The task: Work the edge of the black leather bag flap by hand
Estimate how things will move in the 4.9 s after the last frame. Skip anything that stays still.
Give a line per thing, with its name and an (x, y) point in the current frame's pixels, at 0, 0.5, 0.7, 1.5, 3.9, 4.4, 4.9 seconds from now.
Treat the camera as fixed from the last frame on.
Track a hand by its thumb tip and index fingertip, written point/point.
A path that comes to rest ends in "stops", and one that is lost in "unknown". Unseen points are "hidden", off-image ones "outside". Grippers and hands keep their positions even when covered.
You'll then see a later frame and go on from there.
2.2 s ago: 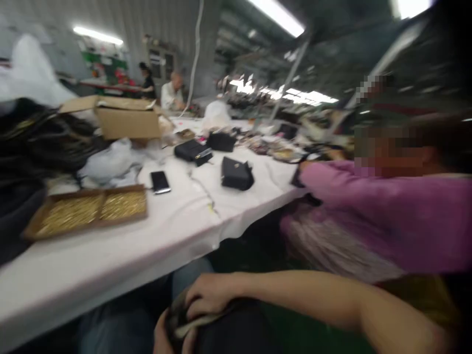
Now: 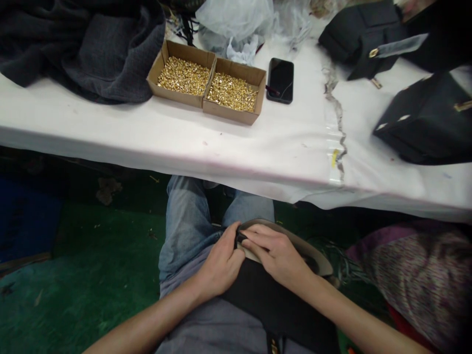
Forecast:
black leather bag with gold clasp: (279, 290) (284, 297) (285, 296) (285, 283) (263, 218) (274, 271) (279, 274)
left hand: (239, 251)/(241, 223) (244, 251)/(247, 222) (244, 254)/(248, 225) (243, 234)/(244, 209) (237, 225)/(234, 224) (231, 232)/(230, 238) (228, 236)/(230, 243)
right hand: (247, 241)/(237, 242) (244, 239)/(247, 247) (243, 238)/(247, 245) (246, 228)/(242, 234) unknown

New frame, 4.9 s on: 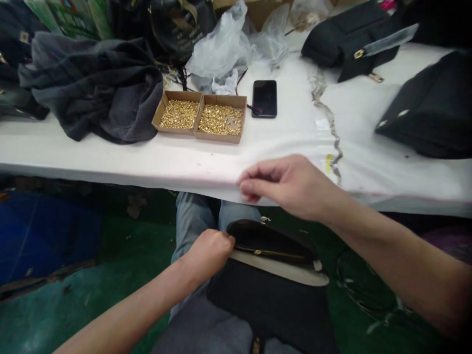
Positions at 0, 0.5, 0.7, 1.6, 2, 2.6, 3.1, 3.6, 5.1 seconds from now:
black leather bag with gold clasp: (271, 283) (271, 294) (270, 296) (272, 298) (272, 299) (272, 296) (269, 295) (265, 291) (256, 291)
left hand: (224, 245)/(226, 252) (227, 247)/(230, 254) (226, 249)/(231, 249) (227, 253)/(230, 239) (229, 254)/(232, 245) (230, 256)/(234, 246) (228, 252)/(234, 246) (228, 250)/(236, 243) (227, 254)/(236, 243)
right hand: (241, 183)/(239, 187) (237, 240)/(237, 247) (232, 243)/(235, 247) (234, 250)/(235, 248) (236, 254)/(239, 249) (237, 253)/(239, 254) (239, 254)/(237, 251) (239, 254)/(239, 256) (245, 251)/(247, 251)

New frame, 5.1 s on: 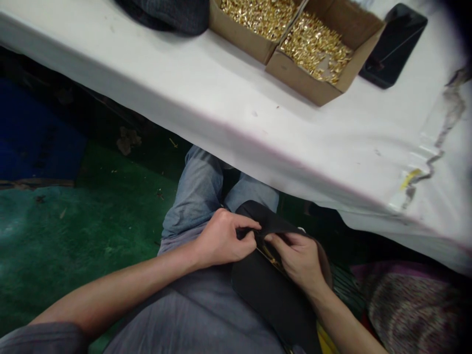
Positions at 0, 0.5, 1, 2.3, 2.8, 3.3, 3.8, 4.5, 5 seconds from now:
left hand: (251, 234)/(266, 227) (252, 241)/(267, 232) (255, 238)/(265, 226) (248, 271)/(270, 262) (247, 273)/(269, 265) (248, 273)/(267, 256) (247, 266)/(263, 259) (252, 257)/(260, 235) (260, 253)/(262, 230)
right hand: (265, 234)/(265, 234) (264, 235)/(265, 231) (265, 234)/(265, 232) (267, 260)/(265, 250) (270, 260)/(267, 253) (269, 254)/(269, 244) (265, 250)/(266, 241) (269, 244)/(267, 249) (273, 253)/(274, 243)

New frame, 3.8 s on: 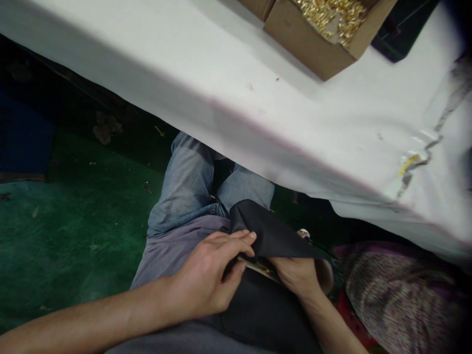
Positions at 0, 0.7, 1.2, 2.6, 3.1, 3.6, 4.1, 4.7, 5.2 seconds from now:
black leather bag with gold clasp: (271, 281) (273, 279) (274, 283) (272, 277) (272, 279) (273, 279) (277, 278) (284, 275) (294, 268)
small gold rivet: hidden (252, 236) (260, 233) (256, 224) (258, 223) (258, 226) hidden hidden hidden
left hand: (240, 266)/(257, 258) (245, 255)/(254, 231) (254, 250)/(256, 226) (254, 242)/(261, 222) (252, 240)/(257, 212) (250, 231)/(259, 217) (241, 221)/(254, 206) (249, 210)/(251, 211) (273, 203)/(267, 205)
right hand: (258, 245)/(259, 235) (263, 239)/(260, 245) (267, 249)/(269, 238) (261, 236)/(264, 225) (262, 233)/(265, 224) (261, 229)/(260, 218) (262, 223)/(256, 217) (265, 219)/(260, 213) (281, 212)/(277, 210)

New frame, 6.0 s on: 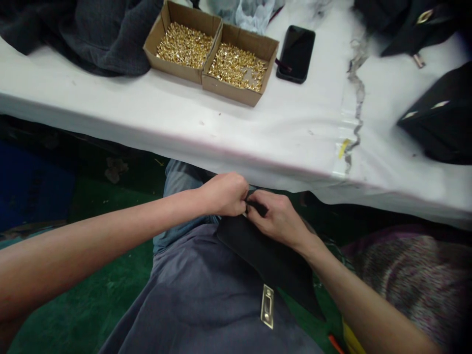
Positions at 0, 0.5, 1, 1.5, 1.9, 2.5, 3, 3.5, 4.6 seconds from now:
black leather bag with gold clasp: (271, 252) (268, 253) (269, 257) (270, 258) (268, 253) (261, 255) (259, 259) (256, 254) (260, 261)

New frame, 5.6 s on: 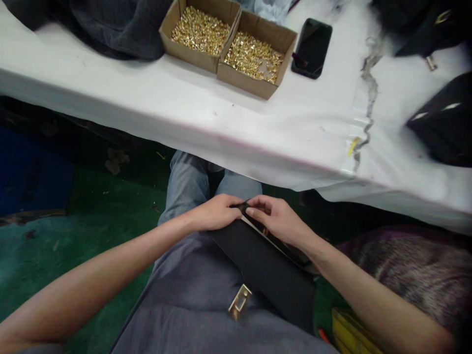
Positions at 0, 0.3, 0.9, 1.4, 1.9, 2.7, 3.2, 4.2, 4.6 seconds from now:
left hand: (242, 214)/(250, 215) (243, 211)/(248, 202) (240, 210)/(246, 208) (242, 211)/(246, 212) (244, 210)/(243, 219) (246, 209)/(242, 221) (259, 223)/(248, 208) (243, 207)/(242, 217) (242, 207)/(243, 213)
right hand: (247, 209)/(245, 209) (247, 208)/(246, 208) (247, 208)/(241, 206) (250, 211)/(245, 207) (248, 209)/(245, 207) (250, 209)/(245, 213) (251, 209)/(247, 215) (249, 211)/(250, 218) (248, 212)/(252, 219)

